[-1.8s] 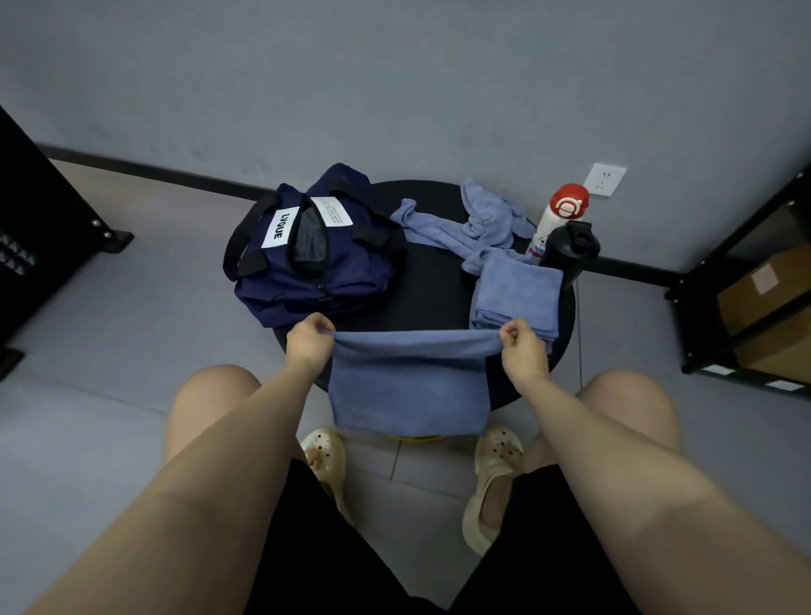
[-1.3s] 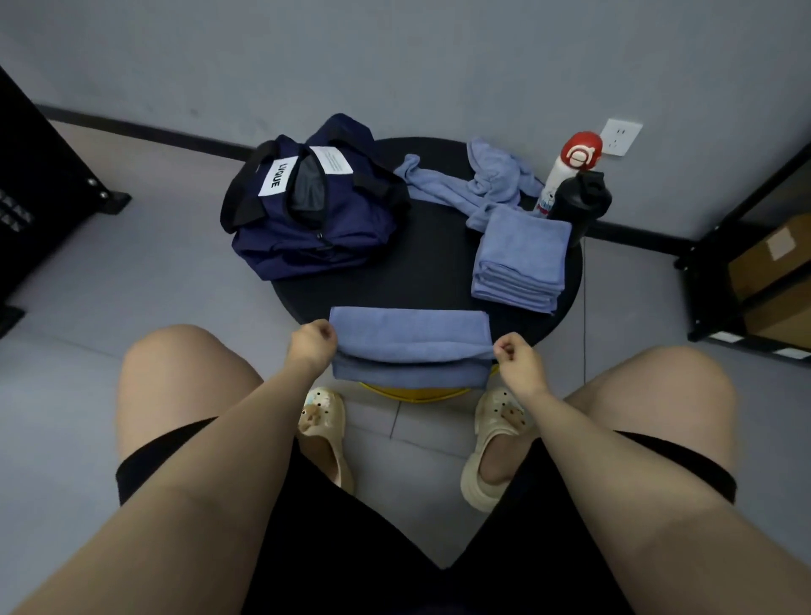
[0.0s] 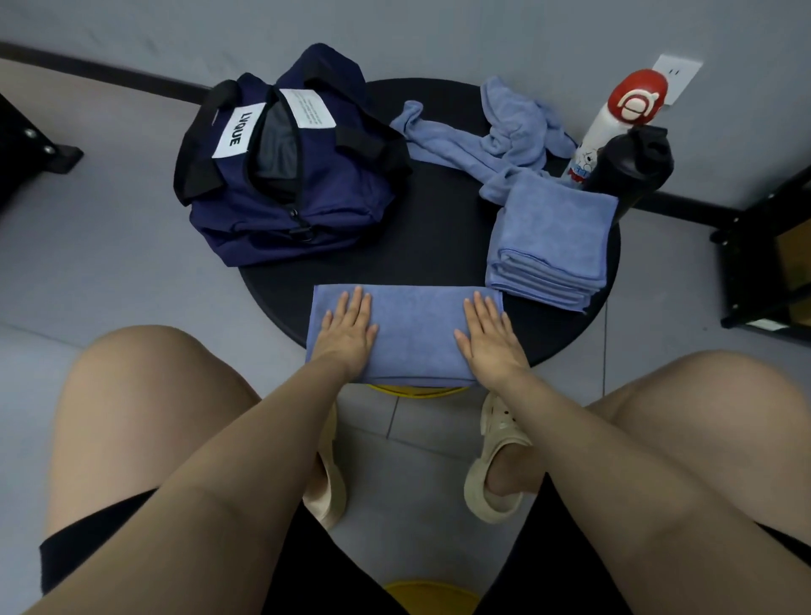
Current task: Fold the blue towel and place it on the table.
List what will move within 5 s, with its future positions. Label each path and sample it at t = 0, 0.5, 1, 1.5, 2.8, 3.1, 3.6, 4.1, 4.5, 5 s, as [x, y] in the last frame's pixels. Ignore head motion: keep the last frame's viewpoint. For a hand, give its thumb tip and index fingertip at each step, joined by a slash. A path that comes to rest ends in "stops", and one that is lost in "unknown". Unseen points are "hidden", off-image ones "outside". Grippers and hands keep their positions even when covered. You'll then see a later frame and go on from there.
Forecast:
blue towel: [408, 334] [409, 323] [406, 323] [402, 325] [392, 326] [395, 313] [424, 316] [428, 316] [428, 319] [432, 324]
left hand: [374, 321]/[364, 290] [399, 321]/[396, 287] [360, 321]/[355, 290] [329, 314]/[303, 308] [342, 345]/[341, 314] [380, 335]/[385, 315] [445, 346]/[446, 323] [454, 363]/[457, 328] [409, 303]/[406, 269] [420, 310]/[408, 274]
right hand: [458, 328]/[469, 297] [420, 324]/[425, 291] [450, 332]/[464, 298] [416, 331]/[427, 296] [365, 297]/[360, 300] [406, 293]/[403, 283] [470, 310]/[472, 299] [473, 313]/[477, 292] [434, 311]/[443, 275] [441, 320]/[460, 284]

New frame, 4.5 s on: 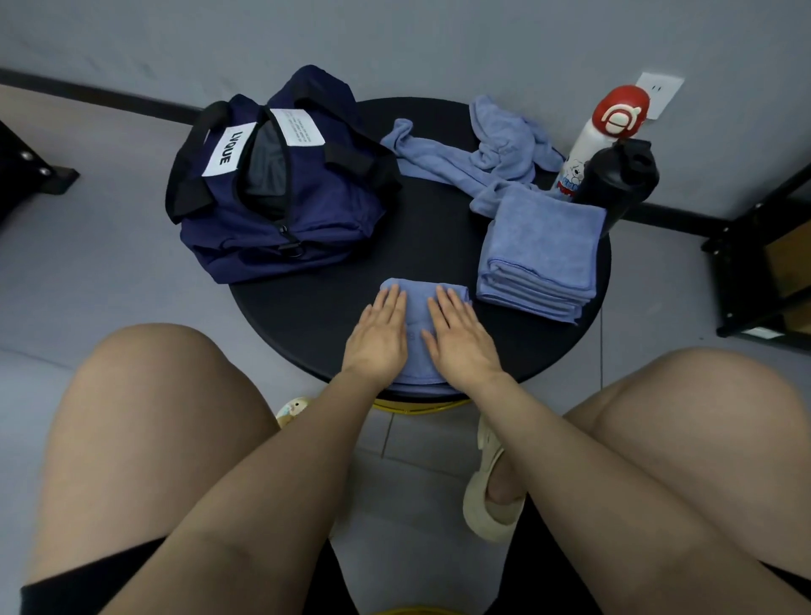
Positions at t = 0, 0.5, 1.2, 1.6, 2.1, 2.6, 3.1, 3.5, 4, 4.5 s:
blue towel: [419, 334] [424, 336] [425, 337] [423, 341] [432, 299] [513, 230] [587, 200] [565, 212] [565, 205] [552, 216]
left hand: [400, 318]/[396, 283] [411, 324]/[399, 288] [389, 318]/[370, 319] [387, 324]/[377, 332] [394, 270]/[388, 279] [454, 196]/[446, 208] [532, 183]/[515, 189] [518, 205]/[506, 208] [518, 192]/[503, 175] [535, 216]/[529, 183]
right hand: [425, 325]/[434, 289] [433, 334]/[452, 298] [463, 326]/[480, 317] [461, 336]/[460, 342] [459, 306]/[467, 306] [537, 235]/[555, 237] [609, 212]/[627, 211] [590, 228]/[608, 226] [597, 212]/[614, 200] [546, 232]/[564, 200]

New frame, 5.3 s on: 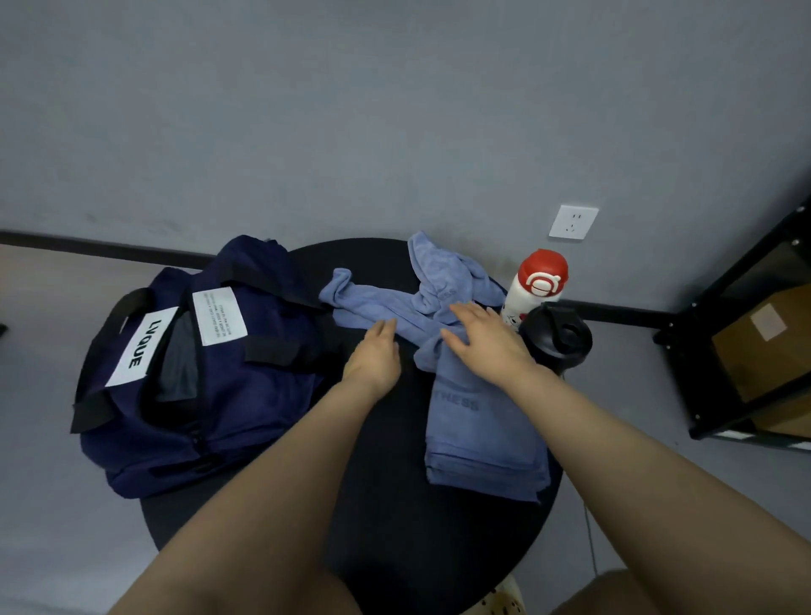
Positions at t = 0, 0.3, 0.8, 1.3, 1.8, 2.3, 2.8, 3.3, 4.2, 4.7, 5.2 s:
blue towel: [387, 309] [384, 311] [371, 319] [373, 306] [362, 261] [336, 197] [276, 167] [223, 240] hidden hidden [229, 573]
left hand: [394, 342]/[389, 316] [337, 304]/[340, 281] [329, 287]/[319, 274] [335, 252]/[336, 254] [332, 154]/[331, 154] [222, 89]/[238, 86] outside unknown
right hand: [443, 327]/[451, 299] [390, 298]/[397, 287] [347, 272]/[358, 264] [348, 252]/[348, 247] [348, 161]/[358, 163] outside outside unknown

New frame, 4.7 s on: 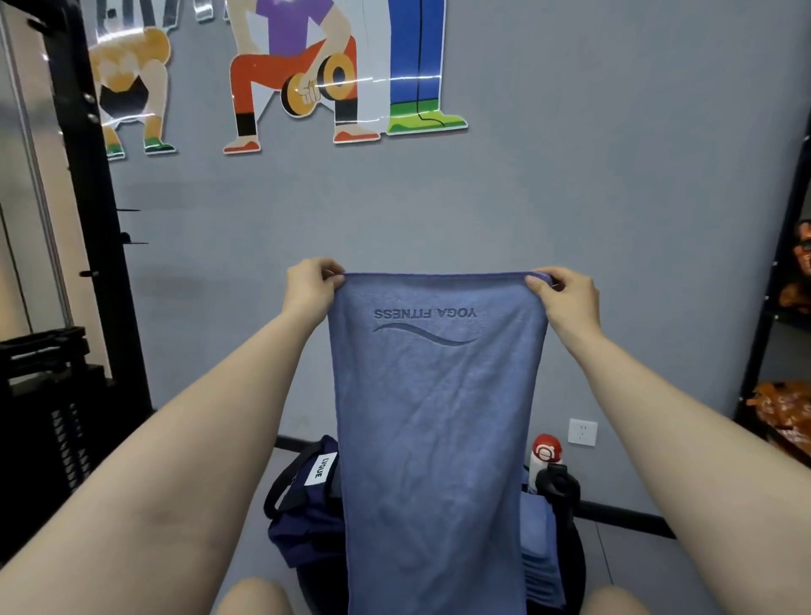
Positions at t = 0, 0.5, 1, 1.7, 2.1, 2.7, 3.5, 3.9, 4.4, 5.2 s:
blue towel: [433, 444] [413, 492] [410, 541] [414, 595] [412, 606] [413, 608] [412, 603] [408, 549] [416, 533] [420, 530]
left hand: [334, 276]/[341, 275] [334, 350]/[345, 349] [340, 427]/[350, 428] [343, 566]/[353, 569] [347, 564]/[353, 569] [357, 562]/[360, 555] [369, 547]/[365, 539] [356, 503]/[355, 495] [344, 475]/[348, 468] [346, 467]/[348, 460]
right hand: [531, 277]/[525, 278] [496, 357]/[493, 358] [480, 428]/[478, 427] [474, 577]/[472, 578] [468, 582]/[469, 584] [464, 553]/[457, 545] [459, 526]/[448, 521] [466, 494]/[466, 491] [498, 491]/[487, 485] [500, 478]/[494, 469]

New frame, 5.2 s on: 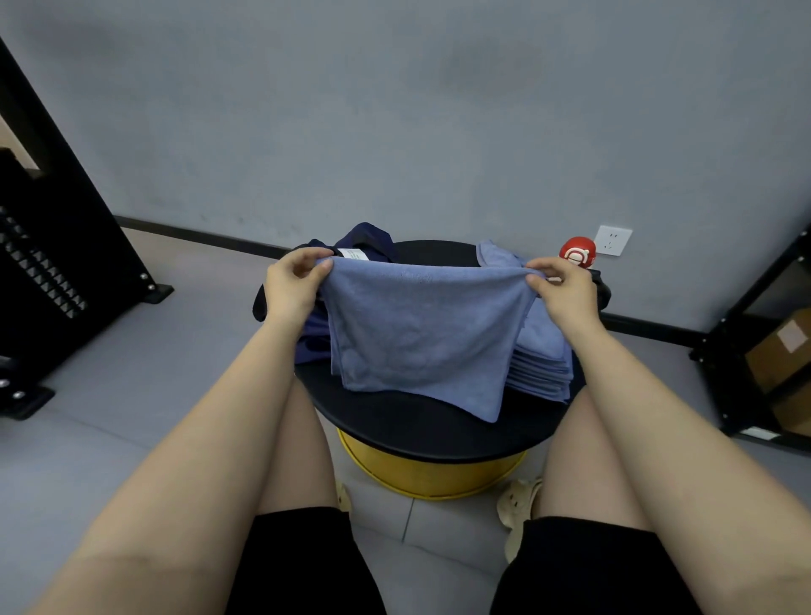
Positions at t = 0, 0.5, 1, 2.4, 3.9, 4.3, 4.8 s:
blue towel: [424, 332] [429, 346] [358, 361] [390, 334] [405, 338] [410, 346] [423, 398]
left hand: [328, 261]/[330, 253] [336, 285]/[332, 262] [336, 283]/[337, 278] [325, 249]/[323, 244] [294, 280]/[299, 270] [298, 280]/[304, 275] [320, 305]/[323, 309]
right hand: [530, 278]/[525, 267] [533, 281]/[526, 267] [515, 316]/[510, 308] [466, 305]/[464, 298] [509, 277]/[506, 273] [518, 289]/[526, 290] [532, 320]/[534, 320]

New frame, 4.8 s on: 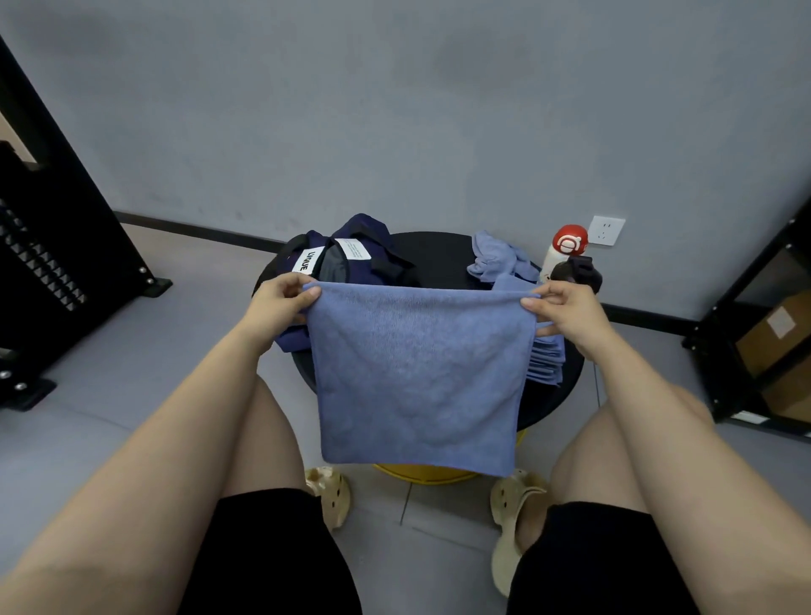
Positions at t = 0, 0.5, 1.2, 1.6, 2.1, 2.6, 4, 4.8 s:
blue towel: [418, 377] [416, 365] [425, 367] [424, 388] [421, 392] [392, 396] [403, 395] [404, 396]
left hand: [317, 288]/[321, 292] [333, 289]/[338, 288] [337, 320]/[356, 320] [337, 386]/[355, 387] [352, 369]/[345, 369] [323, 386]/[315, 370] [417, 425]/[419, 392] [387, 385]/[380, 359]
right hand: [523, 302]/[524, 301] [502, 296]/[503, 297] [503, 319]/[496, 313] [498, 395]/[490, 390] [495, 381]/[499, 390] [447, 383]/[453, 395] [461, 384]/[475, 390] [423, 391]/[423, 369]

